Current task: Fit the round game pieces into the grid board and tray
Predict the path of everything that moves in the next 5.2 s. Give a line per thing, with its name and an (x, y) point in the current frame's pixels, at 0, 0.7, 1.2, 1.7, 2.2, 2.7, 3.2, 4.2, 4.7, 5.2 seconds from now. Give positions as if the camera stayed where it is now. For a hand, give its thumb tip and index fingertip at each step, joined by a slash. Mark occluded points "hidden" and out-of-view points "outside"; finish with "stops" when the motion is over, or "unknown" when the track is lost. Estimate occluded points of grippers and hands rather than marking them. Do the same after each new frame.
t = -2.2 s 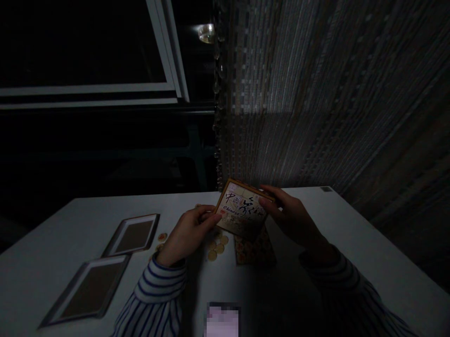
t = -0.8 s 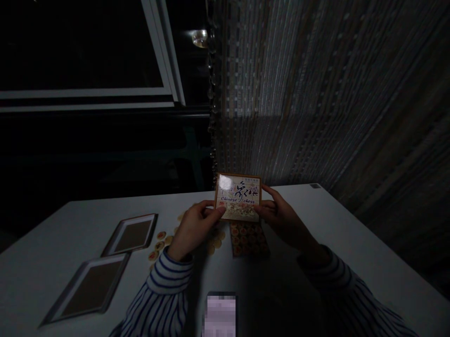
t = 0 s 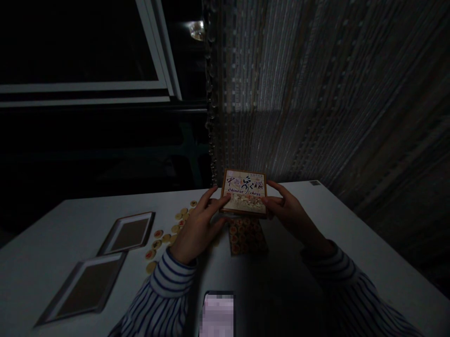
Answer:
Chinese chess box lid: (244, 192) (243, 196) (239, 198) (242, 207) (243, 204) (243, 203) (244, 204) (244, 208) (246, 209) (247, 212)
left hand: (225, 218)/(230, 196) (222, 215)/(228, 199) (220, 214)/(223, 197) (222, 210)/(221, 195) (220, 203)/(221, 192) (224, 206)/(225, 193) (225, 208)/(226, 196) (226, 210)/(228, 202) (228, 211)/(229, 202) (230, 216)/(232, 206)
right hand: (263, 198)/(265, 183) (266, 196)/(262, 189) (263, 215)/(255, 195) (265, 207)/(259, 195) (266, 202)/(261, 188) (266, 201)/(259, 189) (265, 202)/(258, 192) (264, 206)/(257, 200) (265, 209)/(258, 202) (268, 215)/(260, 207)

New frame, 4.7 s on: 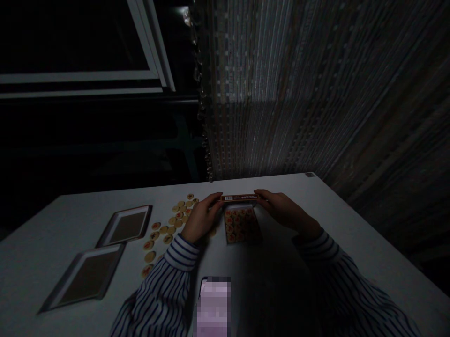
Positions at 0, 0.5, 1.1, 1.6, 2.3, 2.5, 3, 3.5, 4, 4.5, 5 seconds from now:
Chinese chess box lid: (240, 199) (241, 202) (242, 211) (241, 215) (241, 219) stops
left hand: (222, 202)/(224, 194) (224, 207)/(226, 197) (225, 217)/(227, 208) (225, 226)/(229, 218) (228, 237)/(234, 230) (228, 240)/(234, 233) (228, 245)/(233, 237) (228, 247)/(233, 239) (233, 248)/(236, 237) (231, 246)/(236, 240) (240, 243)/(238, 236)
right hand: (258, 200)/(253, 193) (262, 205)/(254, 198) (263, 214)/(255, 205) (264, 223)/(254, 213) (266, 233)/(257, 223) (268, 235)/(258, 225) (270, 240)/(258, 231) (271, 243)/(258, 233) (269, 246)/(257, 234) (268, 247)/(257, 236) (257, 242)/(249, 231)

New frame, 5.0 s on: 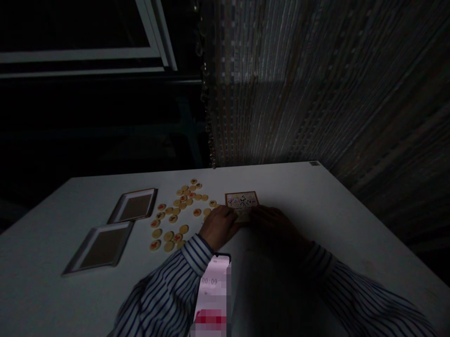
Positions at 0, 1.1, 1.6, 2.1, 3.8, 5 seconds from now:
left hand: (241, 224)/(239, 218) (241, 206)/(241, 196) (237, 217)/(237, 205) (230, 227)/(235, 213) (225, 229)/(226, 221) (233, 205)/(235, 206)
right hand: (258, 225)/(250, 214) (251, 210)/(247, 195) (253, 212)/(252, 197) (259, 226)/(255, 212) unknown

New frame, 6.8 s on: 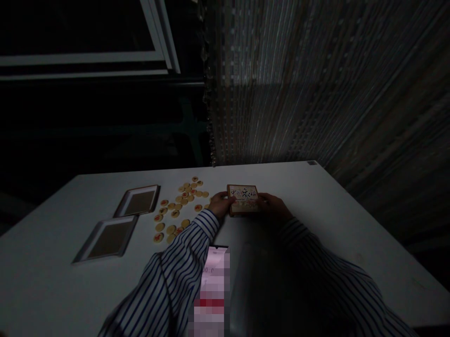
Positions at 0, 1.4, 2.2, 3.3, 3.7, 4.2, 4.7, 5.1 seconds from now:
Chinese chess box lid: (244, 198) (254, 189) (283, 183) (298, 181) (297, 181) stops
left hand: (236, 197)/(231, 193) (242, 191)/(243, 190) (275, 183)/(276, 184) (292, 182)/(289, 182) (291, 182)/(287, 185) (301, 193)/(290, 179) (299, 195)/(290, 178) (295, 198)/(289, 180)
right hand: (258, 199)/(255, 195) (269, 185)/(263, 184) (300, 184)/(296, 181) (312, 181)/(308, 179) (310, 180)/(306, 180) (310, 180)/(306, 180) (308, 182)/(305, 173) (306, 185)/(303, 176)

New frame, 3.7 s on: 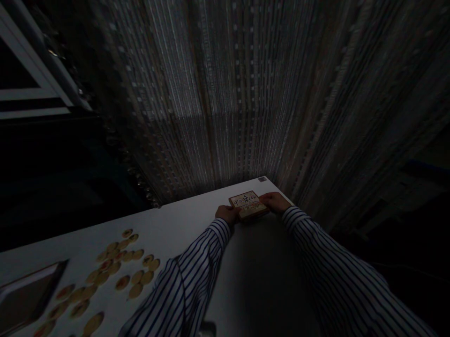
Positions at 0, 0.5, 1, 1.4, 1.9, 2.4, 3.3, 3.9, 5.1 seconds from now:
left hand: (241, 209)/(239, 212) (252, 220)/(241, 205) (250, 222)/(241, 203) (249, 226)/(241, 205) (244, 217)/(238, 202) (244, 219)/(237, 201) (246, 224)/(243, 209) (245, 222)/(244, 209) (246, 220)/(245, 211)
right hand: (260, 201)/(257, 202) (260, 201)/(258, 201) (256, 205)/(254, 195) (256, 208)/(254, 198) (250, 205)/(244, 195) (248, 202)/(243, 193) (257, 218)/(252, 204) (261, 218)/(255, 206) (264, 215)/(256, 205)

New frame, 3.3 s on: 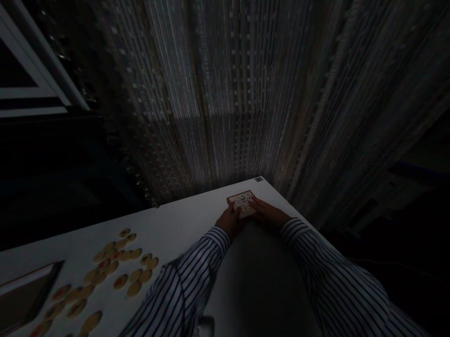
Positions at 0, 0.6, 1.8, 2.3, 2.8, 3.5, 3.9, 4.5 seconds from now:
left hand: (243, 222)/(240, 207) (242, 220)/(241, 208) (243, 219)/(242, 209) (243, 219)/(242, 209) (241, 223)/(241, 208) (216, 217)/(216, 218) (196, 229)/(196, 232) (132, 278)/(140, 276)
right hand: (254, 216)/(249, 203) (258, 216)/(252, 205) (261, 213)/(253, 204) (260, 213)/(253, 204) (263, 215)/(254, 203) (250, 224)/(247, 221) (230, 242)/(228, 238) (182, 270)/(180, 264)

